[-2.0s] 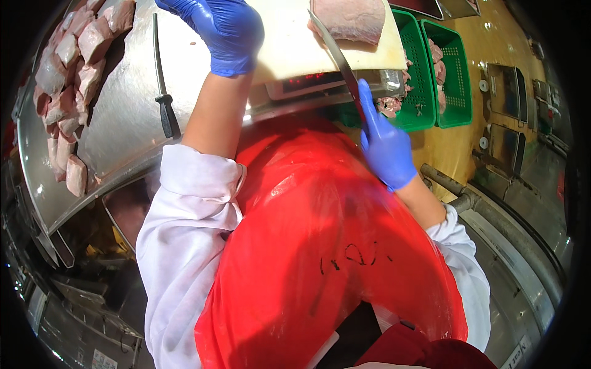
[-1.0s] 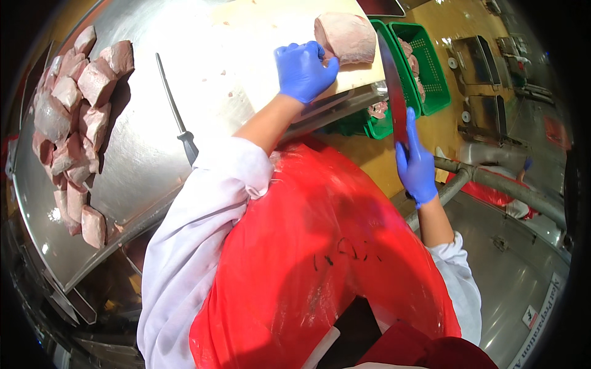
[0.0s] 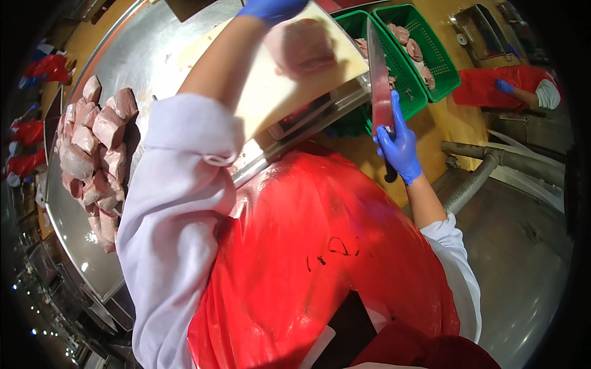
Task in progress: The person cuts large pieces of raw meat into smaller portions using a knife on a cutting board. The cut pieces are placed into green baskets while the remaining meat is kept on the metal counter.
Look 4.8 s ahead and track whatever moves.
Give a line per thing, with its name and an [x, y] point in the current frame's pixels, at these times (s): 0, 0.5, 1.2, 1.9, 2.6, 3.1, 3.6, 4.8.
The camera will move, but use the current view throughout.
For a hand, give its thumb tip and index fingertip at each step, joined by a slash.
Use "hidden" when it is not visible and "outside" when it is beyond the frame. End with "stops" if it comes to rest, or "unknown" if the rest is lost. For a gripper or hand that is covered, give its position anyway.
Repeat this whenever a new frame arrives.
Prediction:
large knife with black handle: [381, 100] [308, 14] [294, 63] [353, 54] [364, 67] [430, 64] [399, 67] [349, 47]
thin strip of meat trimming: hidden hidden hidden hidden [277, 83] [354, 18] hidden [287, 4]
left hand: outside [282, 62]/[263, 57] [174, 102]/[175, 83] [289, 76]/[278, 79] [265, 92]/[260, 95] [365, 27]/outside [277, 46]/[245, 17] [281, 65]/[277, 72]
right hand: [381, 130]/[393, 94] [300, 7]/outside [327, 86]/[301, 60] [368, 72]/[350, 37] [410, 72]/[376, 66] [432, 88]/[439, 61] [397, 90]/[408, 59] [369, 73]/[359, 41]

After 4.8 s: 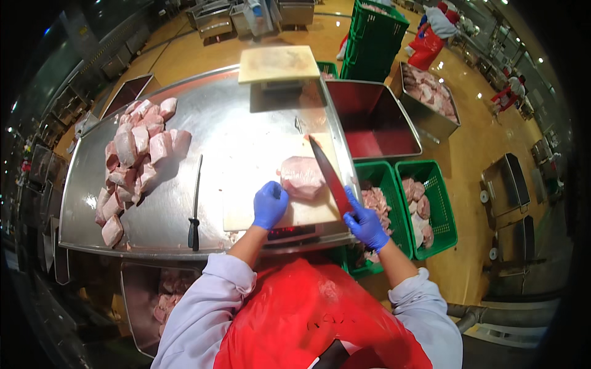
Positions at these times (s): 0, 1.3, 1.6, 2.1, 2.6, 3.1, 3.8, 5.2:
large knife with black handle: [338, 192] [292, 193] [340, 230] [286, 192] [330, 206] [339, 196] [316, 186] [375, 284]
rounded chunk of raw pork: [301, 176] [303, 174] [307, 180] [304, 177] [317, 175] [311, 174] stops
left hand: [285, 189]/[280, 193] [279, 196]/[276, 198] [285, 201]/[274, 195] [288, 203]/[285, 204] [291, 209]/[286, 206] [292, 196]/[293, 190] [297, 194]/[295, 192] [306, 149]/[316, 143]
right hand: [347, 218]/[347, 189] [332, 220]/[306, 196] [368, 247]/[347, 224] [317, 214]/[293, 190] [367, 223]/[338, 206] [350, 215]/[342, 187] [327, 203]/[315, 176] [370, 308]/[386, 285]

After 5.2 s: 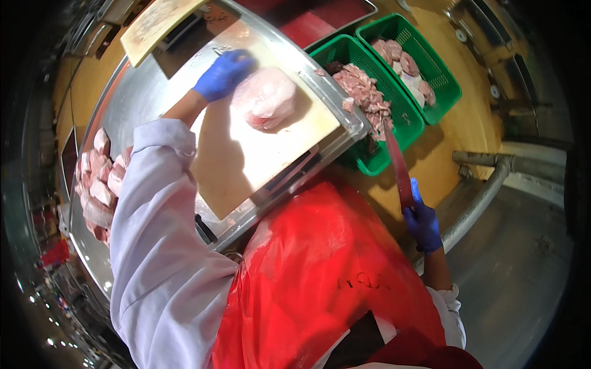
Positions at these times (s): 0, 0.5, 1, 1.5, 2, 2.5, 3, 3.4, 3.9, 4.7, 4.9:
large knife with black handle: [403, 180] [416, 183] [397, 150] [404, 167] [420, 182] [414, 173] [414, 183] [413, 171] [376, 115] [332, 148] [330, 134]
rounded chunk of raw pork: [265, 98] [265, 98] [271, 96] [280, 78] [337, 108] [306, 95] [351, 101] [454, 85] hidden hidden hidden
long piece of raw pork loin: [97, 212] [97, 212] [97, 212] [97, 212] [97, 212] [97, 212] [97, 212] [97, 212] [97, 212] [99, 200] [155, 165]
left hand: [245, 73]/[252, 60] [219, 26]/[222, 29] [265, 111]/[273, 66] [244, 75]/[235, 54] [317, 97]/[317, 76] [329, 104]/[311, 87] [366, 98]/[331, 81] [404, 52]/[369, 8] [142, 210]/[135, 212] [111, 207]/[107, 200] [159, 184]/[143, 160]
right hand: [409, 208]/[415, 179] [413, 201]/[423, 174] [397, 159]/[398, 133] [402, 180]/[410, 154] [415, 194]/[427, 174] [411, 190]/[423, 167] [411, 197]/[424, 174] [406, 187]/[423, 167] [370, 128]/[384, 98] [323, 172]/[339, 138] [324, 158]/[340, 121]

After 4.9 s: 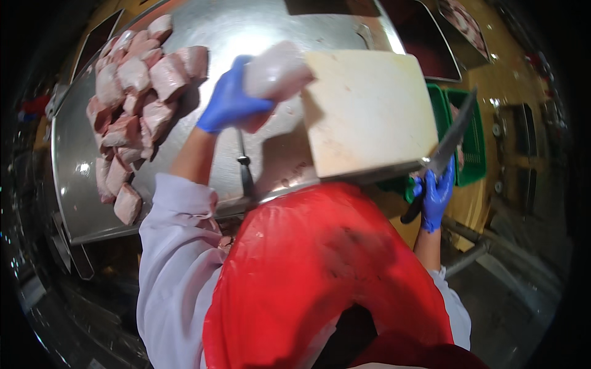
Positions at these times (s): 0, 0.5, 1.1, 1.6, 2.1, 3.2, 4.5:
large knife with black handle: [440, 157] [453, 180] [424, 126] [366, 128] [424, 158] [410, 184] [363, 92]
long piece of raw pork loin: [274, 77] [367, 105] [369, 107] [370, 102] [370, 106] [370, 106] [352, 109]
left hand: [271, 99]/[260, 63] [341, 58]/[298, 27] [346, 121]/[340, 126] [339, 123]/[334, 123] [312, 133]/[302, 126] [337, 119]/[334, 112] [346, 93]/[334, 87]
right hand: [429, 171]/[449, 153] [445, 189]/[453, 176] [419, 145]/[428, 117] [392, 142]/[373, 124] [430, 173]/[431, 146] [407, 214]/[421, 177] [359, 93]/[360, 92]

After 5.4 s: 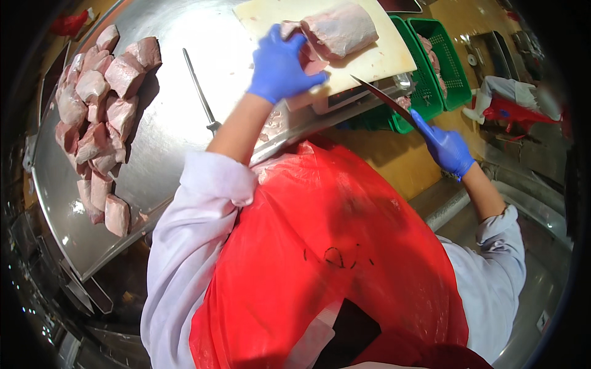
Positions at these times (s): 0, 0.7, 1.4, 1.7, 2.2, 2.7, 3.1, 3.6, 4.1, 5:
large knife with black handle: [404, 114] [426, 77] [372, 38] outside [336, 35] [412, 84] [337, 44] [419, 93] [394, 50] [385, 73]
long piece of raw pork loin: [340, 31] [340, 31] [340, 31] [349, 33] [363, 34] [363, 34] [361, 33] [366, 35] [343, 33] [361, 31]
thin pink slice of pork: [314, 67] [182, 213] hidden hidden hidden hidden hidden hidden hidden hidden
left hand: [305, 60]/[298, 35] [181, 209]/[172, 204] outside [333, 46]/[329, 47] [288, 57]/[282, 54] [327, 42]/[317, 45] [319, 50]/[314, 54] [280, 36]/[279, 37] [331, 0]/outside [258, 33]/[239, 29]
right hand: [432, 138]/[415, 110] [420, 95]/[427, 73] [368, 42]/[367, 30] outside [357, 61]/[344, 26] [425, 107]/[418, 78] [368, 70]/[348, 39] [442, 111]/[429, 88] [392, 65]/[402, 34] [406, 94]/[393, 72]

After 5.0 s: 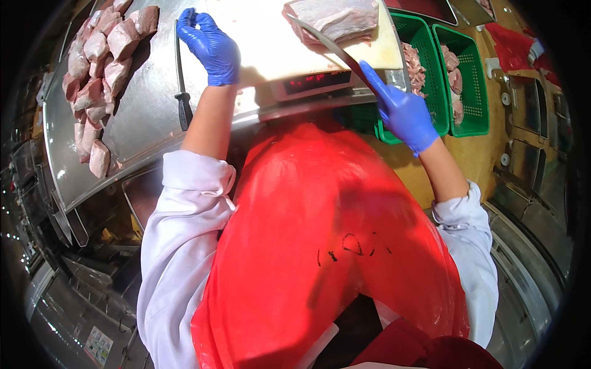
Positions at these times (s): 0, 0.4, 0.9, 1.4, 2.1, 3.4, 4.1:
large knife with black handle: [356, 68] [389, 66] [322, 22] [343, 73] [333, 36] [334, 6] [296, 37]
long piece of raw pork loin: [334, 17] [324, 19] [333, 15] [331, 16] [331, 16] [336, 22] [347, 21]
left hand: [205, 16]/[193, 12] [305, 31]/[292, 33] [295, 30]/[286, 36] [263, 29]/[258, 33] outside [304, 15]/[302, 9] [295, 9]/[293, 10]
right hand: [383, 99]/[362, 67] [393, 96]/[397, 59] [327, 42]/[323, 6] [380, 115]/[358, 71] [336, 58]/[357, 20] outside [294, 51]/[319, 23]

